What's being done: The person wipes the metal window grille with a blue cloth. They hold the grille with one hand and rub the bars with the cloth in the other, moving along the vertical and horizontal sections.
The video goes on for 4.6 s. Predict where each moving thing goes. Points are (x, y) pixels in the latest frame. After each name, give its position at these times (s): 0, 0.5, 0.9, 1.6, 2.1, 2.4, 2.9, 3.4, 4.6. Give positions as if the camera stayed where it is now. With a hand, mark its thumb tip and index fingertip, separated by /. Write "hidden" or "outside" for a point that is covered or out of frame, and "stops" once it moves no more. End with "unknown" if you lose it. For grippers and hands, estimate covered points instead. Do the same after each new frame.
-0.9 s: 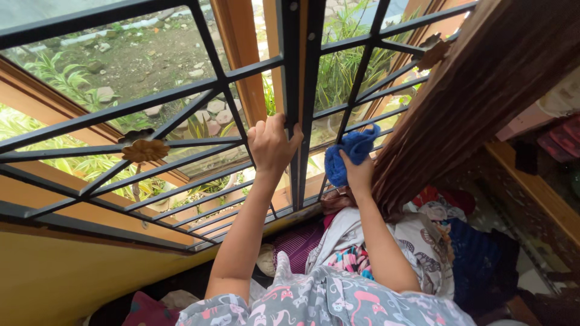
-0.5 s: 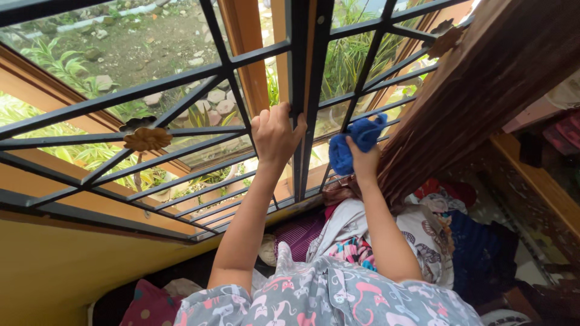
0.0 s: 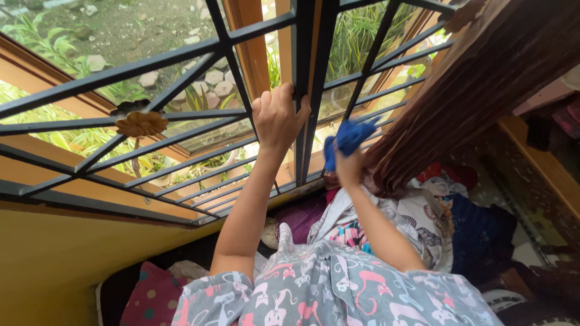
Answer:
blue cloth: (348, 140) (317, 128) (320, 113) (309, 162) (308, 155) (316, 123) (319, 119) (320, 117) (315, 143)
right hand: (332, 142)/(339, 139) (330, 110)/(318, 109) (335, 100)/(321, 97) (313, 120)/(309, 116) (314, 116)/(306, 116) (321, 98)/(314, 92) (323, 99)/(316, 93) (324, 95)/(318, 88) (307, 99)/(305, 94)

